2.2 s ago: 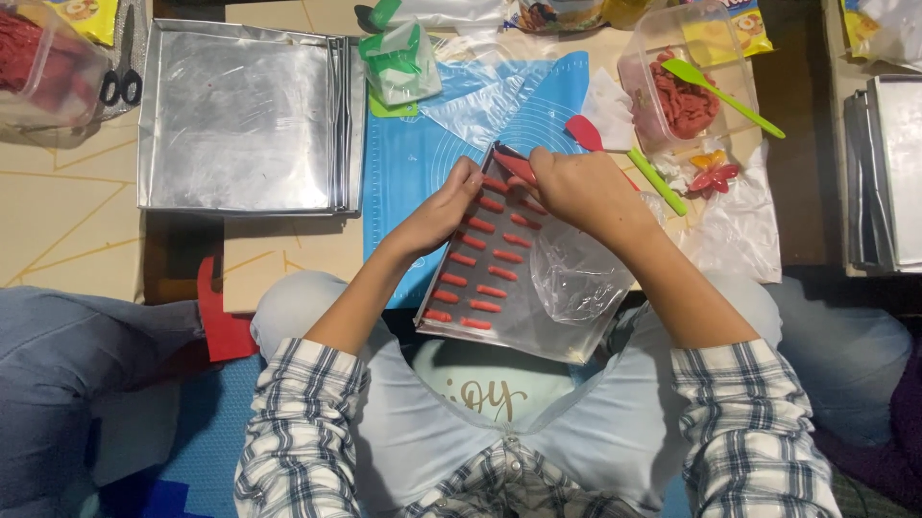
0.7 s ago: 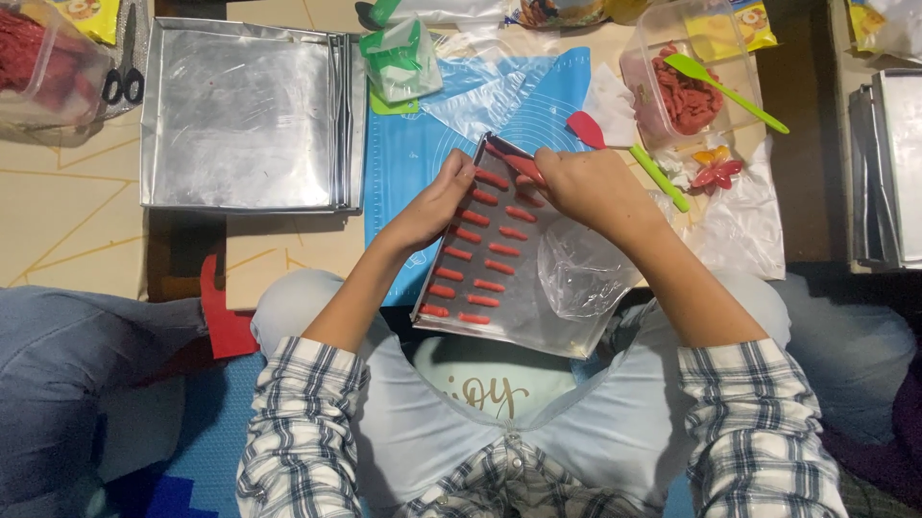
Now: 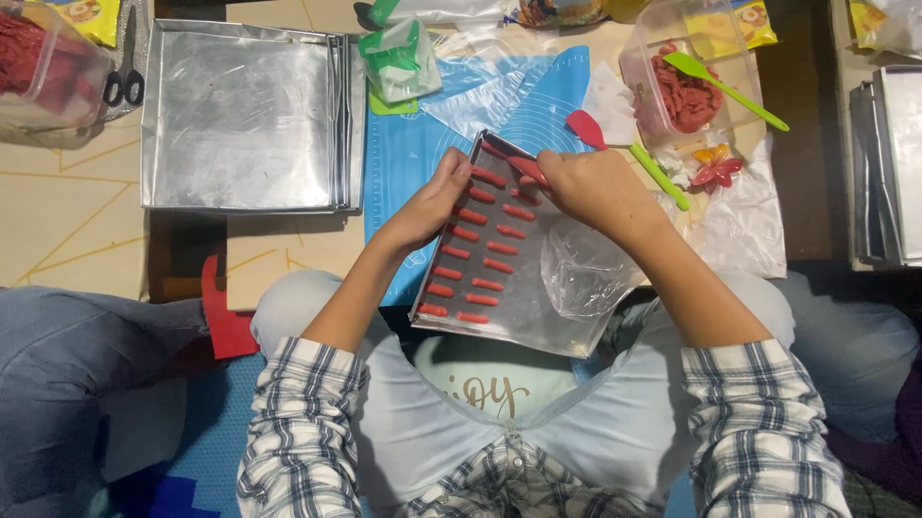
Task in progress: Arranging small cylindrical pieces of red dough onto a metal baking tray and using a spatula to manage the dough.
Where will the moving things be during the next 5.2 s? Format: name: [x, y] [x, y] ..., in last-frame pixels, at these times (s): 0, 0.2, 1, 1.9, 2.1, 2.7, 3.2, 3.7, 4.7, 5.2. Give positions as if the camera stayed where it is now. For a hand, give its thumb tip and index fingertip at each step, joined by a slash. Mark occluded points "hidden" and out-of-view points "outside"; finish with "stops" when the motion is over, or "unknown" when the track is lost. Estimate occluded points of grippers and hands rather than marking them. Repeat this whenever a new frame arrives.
metal baking tray with red dough strips: [517, 249] [518, 248] [518, 243] [516, 243] [517, 243] [515, 242] [515, 240] [516, 239] [510, 227] [457, 136]
clear piping bag with red dough: [573, 233] [573, 233] [586, 232] [579, 232] [579, 232] [578, 233] [580, 233] [585, 233] [601, 233] [642, 177]
left hand: [468, 162]/[473, 189] [470, 165]/[477, 191] [464, 151]/[469, 178] [461, 157]/[465, 184] [461, 154]/[465, 183] [454, 153]/[464, 181] [452, 152]/[461, 180] [450, 153]/[459, 180] [436, 133]/[442, 124] [304, 87]/[330, 83]
right hand: [540, 180]/[552, 170] [544, 179]/[554, 171] [549, 172]/[574, 170] [546, 180]/[559, 173] [547, 179]/[561, 171] [548, 180]/[562, 171] [553, 182]/[564, 174] [561, 180]/[570, 171] [553, 175]/[579, 176] [665, 105]/[665, 107]

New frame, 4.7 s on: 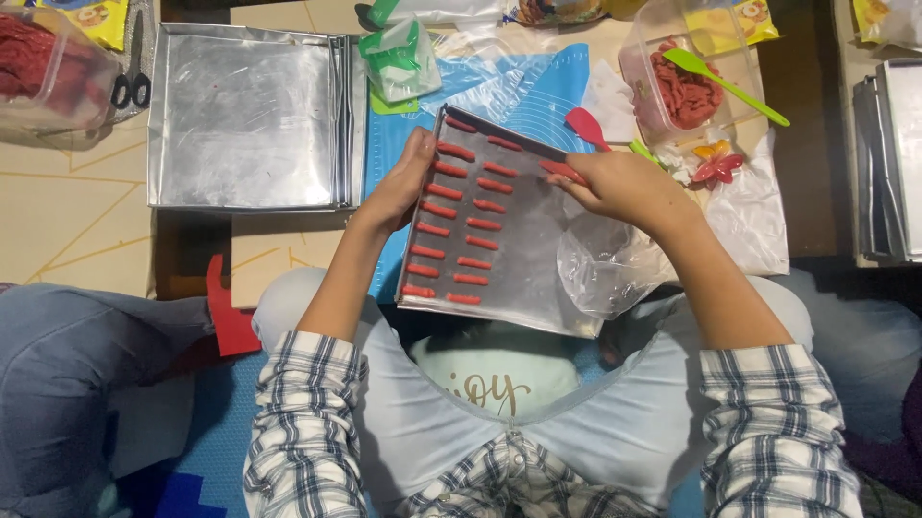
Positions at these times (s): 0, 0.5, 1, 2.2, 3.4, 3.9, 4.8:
metal baking tray with red dough strips: [510, 227] [459, 139] [486, 155] [479, 217] [462, 207] stops
clear piping bag with red dough: [602, 235] [643, 179] [670, 206] [659, 230] [573, 246] [488, 220] [534, 279]
red silicone spatula: [595, 138] [595, 138] [595, 138] [595, 138] [585, 141] [544, 255] [501, 259]
left hand: [438, 136]/[445, 128] [310, 93]/[336, 89] [297, 93]/[342, 90] [423, 217]/[401, 195] [556, 262]/[547, 238] [446, 214]/[460, 188] [542, 297]/[557, 302]
right hand: [554, 177]/[580, 178] [665, 108]/[665, 110] [631, 135]/[648, 136] [637, 178]/[643, 162] [600, 161]/[605, 152] [594, 254]/[589, 251] [561, 257]/[568, 245]

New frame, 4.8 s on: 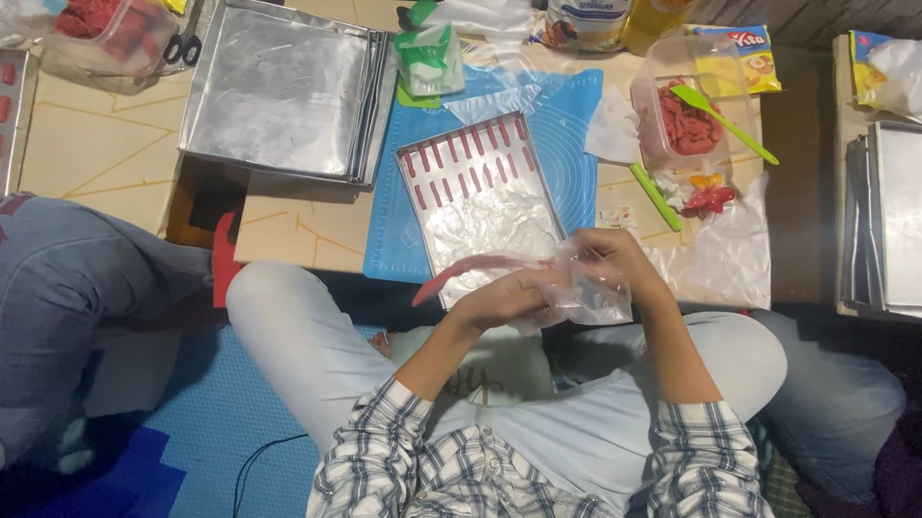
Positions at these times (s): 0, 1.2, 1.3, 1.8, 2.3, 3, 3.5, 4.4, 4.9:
clear piping bag with red dough: [540, 283] [510, 237] [509, 239] [520, 234] [541, 245] [559, 270] [557, 254] [521, 229] [499, 247]
red silicone spatula: [511, 263] [528, 253] [529, 255] [546, 244] [531, 250] [533, 275] [550, 253] [551, 240] [540, 253]
left hand: [546, 296]/[559, 304] [462, 220]/[474, 232] [460, 230]/[474, 253] [533, 242]/[513, 220] [533, 289]/[533, 288] [540, 330]/[539, 339] [559, 348]/[567, 319] [436, 212]/[469, 214] [466, 233]/[458, 210]
right hand: [569, 269]/[577, 259] [557, 259]/[567, 260] [562, 260]/[570, 262] [563, 251]/[570, 252] [584, 276]/[585, 261] [596, 281]/[595, 260] [604, 270]/[603, 264] [592, 253]/[593, 252] [571, 261]/[569, 251]

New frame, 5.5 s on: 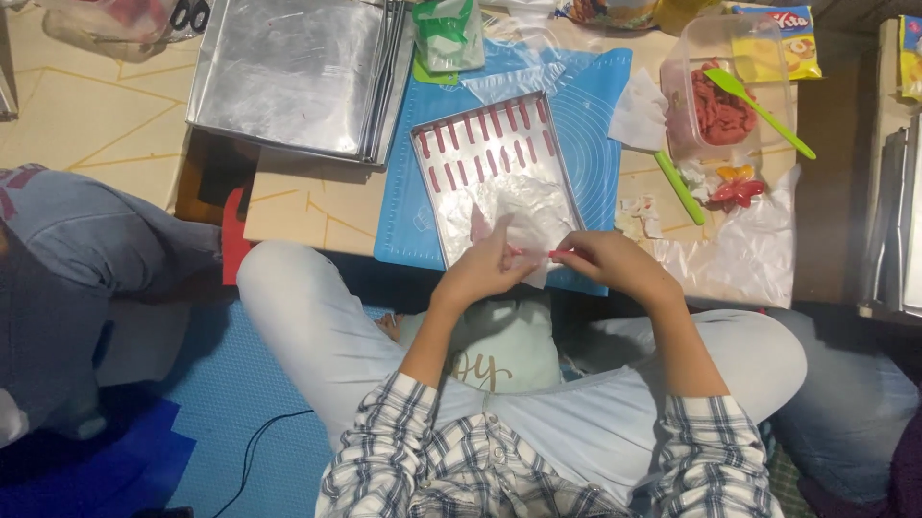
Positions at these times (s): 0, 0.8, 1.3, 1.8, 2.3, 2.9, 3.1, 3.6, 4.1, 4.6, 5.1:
clear piping bag with red dough: [516, 233] [551, 249] [567, 259] [566, 267] [574, 255] [589, 234] [582, 224] [482, 202] [495, 222] [544, 265] [548, 279]
red silicone spatula: [547, 255] [516, 259] [528, 258] [524, 264] [533, 245] [548, 234] [548, 225] [616, 200] [631, 167] [630, 177] [630, 177]
left hand: [531, 269]/[509, 217] [582, 279]/[616, 269] [605, 311]/[593, 323] [614, 332]/[601, 339] [606, 308]/[630, 306] [446, 201]/[489, 204] [452, 198]/[480, 200] [404, 196]/[410, 182] [497, 248]/[479, 210] [540, 276]/[535, 236] [530, 262]/[534, 234]
right hand: [562, 256]/[564, 254] [577, 264]/[576, 257] [589, 243]/[582, 240] [558, 275]/[587, 242] [575, 265]/[581, 237] [600, 266]/[583, 256] [578, 245]/[582, 233] [651, 224]/[649, 216] [625, 198]/[642, 163] [533, 281]/[546, 249] [542, 272]/[556, 277]

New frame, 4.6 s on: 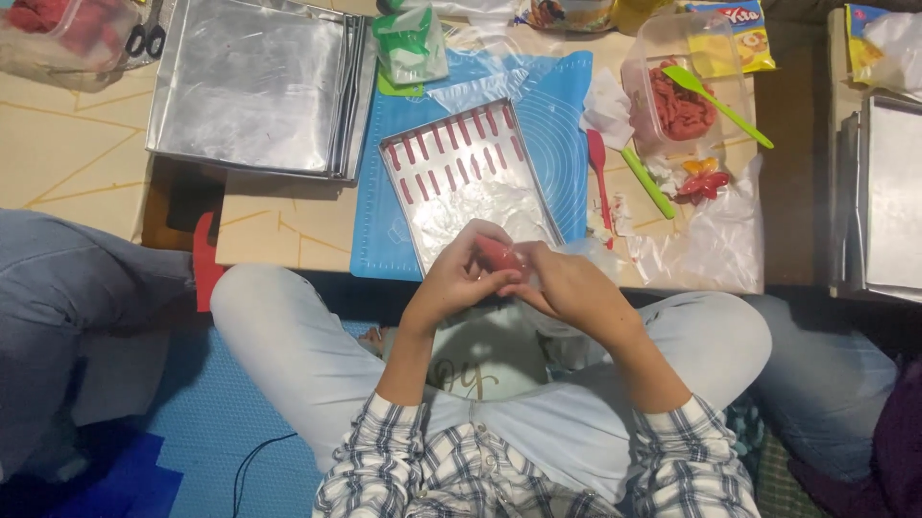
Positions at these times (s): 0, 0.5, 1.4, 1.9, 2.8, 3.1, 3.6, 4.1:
metal baking tray with red dough strips: [473, 194] [473, 194] [473, 194] [473, 198] [482, 178] stops
clear piping bag with red dough: [521, 269] [525, 283] [524, 285] [515, 292] [530, 274] [512, 286] [507, 281] [505, 281]
left hand: [517, 280]/[510, 241] [506, 267]/[509, 239] [496, 264]/[494, 237] [418, 275]/[421, 262] [424, 237]/[406, 204] [427, 232]/[412, 204] [431, 232]/[420, 211] [437, 233]/[422, 210]
right hand: [512, 285]/[523, 252] [519, 276]/[534, 280] [511, 276]/[519, 275] [538, 261]/[513, 243] [530, 219]/[514, 210] [490, 217]/[479, 232] [469, 241]/[488, 243] [468, 237]/[492, 236]

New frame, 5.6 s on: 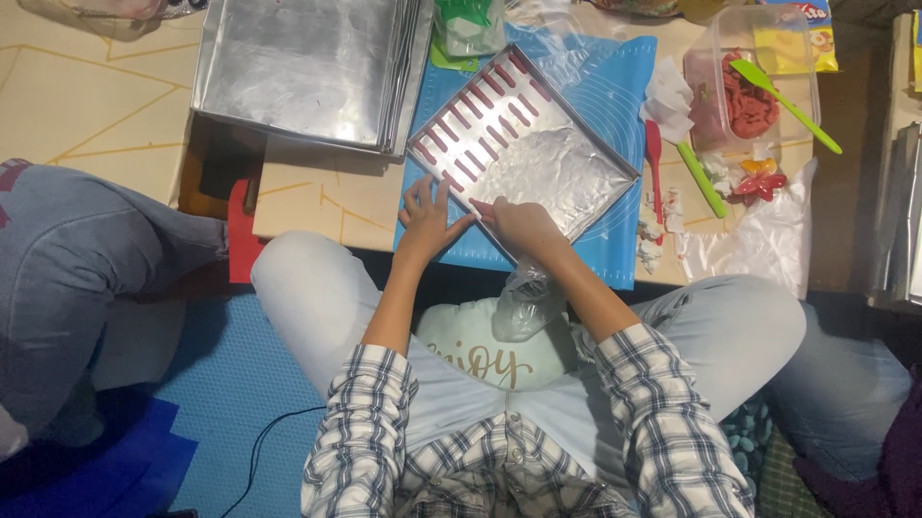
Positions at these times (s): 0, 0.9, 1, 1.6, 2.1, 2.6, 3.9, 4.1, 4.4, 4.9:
clear piping bag with red dough: [524, 276] [529, 277] [529, 276] [530, 277] [532, 277] [533, 277] [539, 280] [538, 280] [550, 278] [527, 274]
right hand: [480, 218]/[505, 220] [486, 220]/[507, 220] [486, 221]/[508, 220] [488, 220]/[508, 220] [489, 222]/[508, 222] [493, 222]/[514, 222] [496, 227]/[516, 226] [497, 226]/[516, 227] [505, 221]/[519, 223] [490, 205]/[513, 209]

